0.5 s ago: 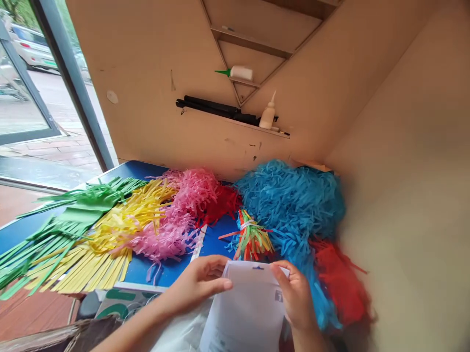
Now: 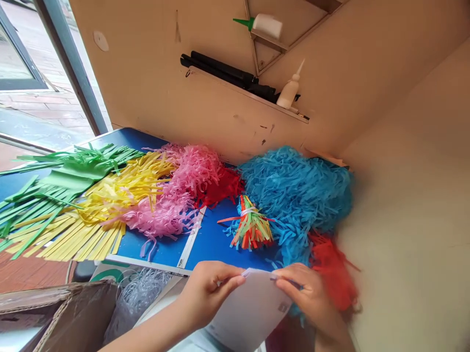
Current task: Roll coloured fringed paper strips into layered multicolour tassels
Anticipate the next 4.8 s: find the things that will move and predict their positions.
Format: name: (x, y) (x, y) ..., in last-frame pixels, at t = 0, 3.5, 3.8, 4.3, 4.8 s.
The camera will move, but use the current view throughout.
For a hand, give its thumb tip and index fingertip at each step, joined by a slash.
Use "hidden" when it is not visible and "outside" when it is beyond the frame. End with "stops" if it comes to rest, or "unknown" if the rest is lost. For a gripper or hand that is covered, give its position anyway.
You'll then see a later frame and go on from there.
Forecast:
white printed packaging bag: (248, 311) hidden outside outside outside
brown paper sheet: (325, 156) outside (357, 315) (304, 332) outside
right hand: (275, 277)/(270, 276) (438, 322)/(388, 294) (394, 258)/(371, 252) outside outside

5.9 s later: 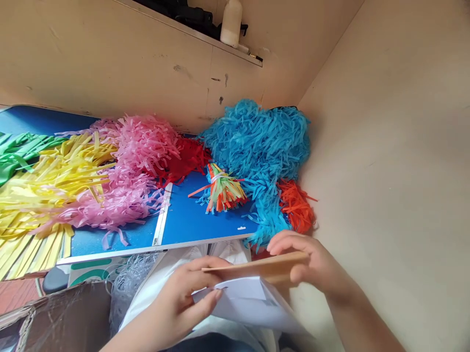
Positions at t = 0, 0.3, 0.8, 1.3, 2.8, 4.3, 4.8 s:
white printed packaging bag: (253, 308) (256, 320) (256, 320) (254, 322) (243, 258) hidden hidden
brown paper sheet: (258, 269) (255, 273) (253, 274) (234, 281) (233, 229) (227, 244) (286, 198)
left hand: (215, 291)/(229, 291) (219, 303)/(232, 303) (224, 303)/(230, 316) (226, 305)/(234, 317) (220, 258)/(222, 267) unknown
right hand: (282, 266)/(273, 255) (275, 250)/(295, 270) (267, 249)/(261, 244) (236, 268)/(236, 273) (232, 259)/(232, 263) (263, 250)/(251, 246) (323, 201)/(320, 203)

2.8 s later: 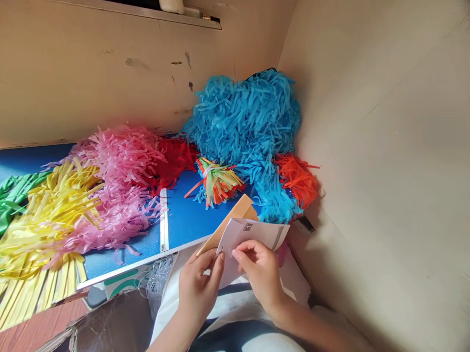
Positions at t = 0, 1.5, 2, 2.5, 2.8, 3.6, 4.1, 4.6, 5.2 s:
white printed packaging bag: (246, 246) hidden hidden (176, 248) (184, 209) (141, 219) (150, 206) (203, 192) (212, 195)
brown paper sheet: (234, 219) (230, 236) (284, 174) stops
multicolour tassel bundle: (217, 182) (217, 182) (217, 182) (217, 182) (217, 182) (214, 182) (214, 174) (232, 225) (250, 236)
right hand: (235, 250)/(236, 253) (261, 236)/(251, 233) (321, 168)/(319, 171) (254, 232)/(240, 230) (211, 234)/(210, 217) (192, 181)/(206, 162) (223, 170)/(218, 153) (237, 239)/(232, 222) (241, 223)/(236, 204)

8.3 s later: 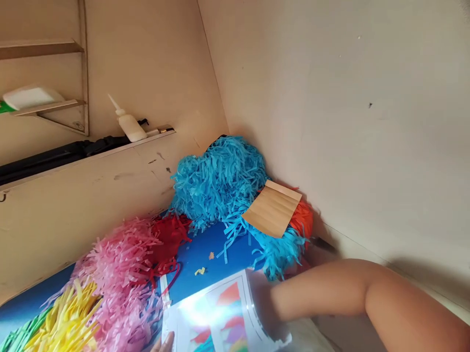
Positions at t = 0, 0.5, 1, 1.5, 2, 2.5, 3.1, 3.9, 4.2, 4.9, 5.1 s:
white printed packaging bag: hidden hidden (210, 344) (221, 331) (215, 324) (213, 323) (213, 328) (214, 328) (212, 337) (214, 351) outside

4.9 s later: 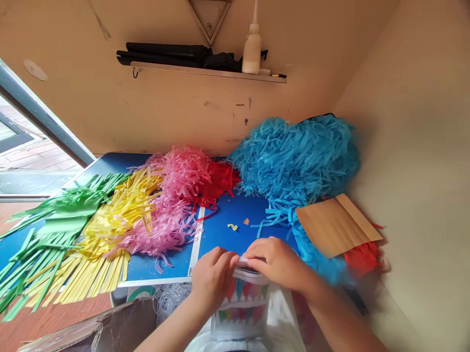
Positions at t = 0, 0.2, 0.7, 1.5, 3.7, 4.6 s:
white printed packaging bag: (241, 301) (243, 309) (249, 307) (255, 307) (269, 321) (247, 305)
brown paper sheet: (338, 225) (338, 225) (338, 225) (338, 225) (272, 268) (249, 258)
left hand: (237, 257)/(238, 258) (255, 273)/(240, 262) (257, 272)/(262, 253) (269, 274)/(274, 267) (247, 324)/(260, 322) (240, 296)/(251, 280)
right hand: (243, 261)/(239, 269) (249, 260)/(246, 264) (260, 279)/(259, 266) (256, 286)/(258, 277) (290, 274)/(286, 286) (266, 279)/(254, 278)

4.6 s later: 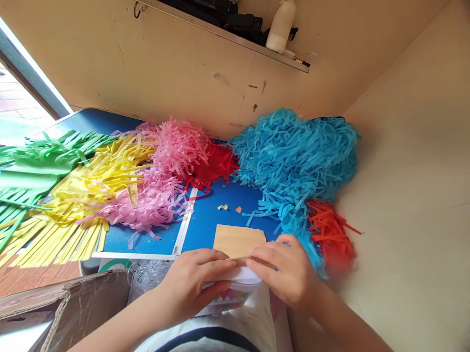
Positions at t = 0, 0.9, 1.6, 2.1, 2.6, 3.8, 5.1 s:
white printed packaging bag: (236, 288) (235, 292) (237, 288) (234, 288) (233, 288) (244, 280) (235, 287)
brown paper sheet: (239, 244) (238, 246) (234, 248) (236, 244) (236, 244) hidden (334, 118)
left hand: (230, 279)/(243, 265) (232, 282)/(246, 265) (232, 286)/(247, 274) (232, 287)/(249, 271) (229, 283)/(247, 266) (235, 281)/(245, 267) (224, 274)/(237, 265)
right hand: (259, 266)/(247, 264) (250, 260)/(246, 259) (252, 261)/(246, 267) (248, 259)/(243, 261) (254, 264)/(245, 263) unknown

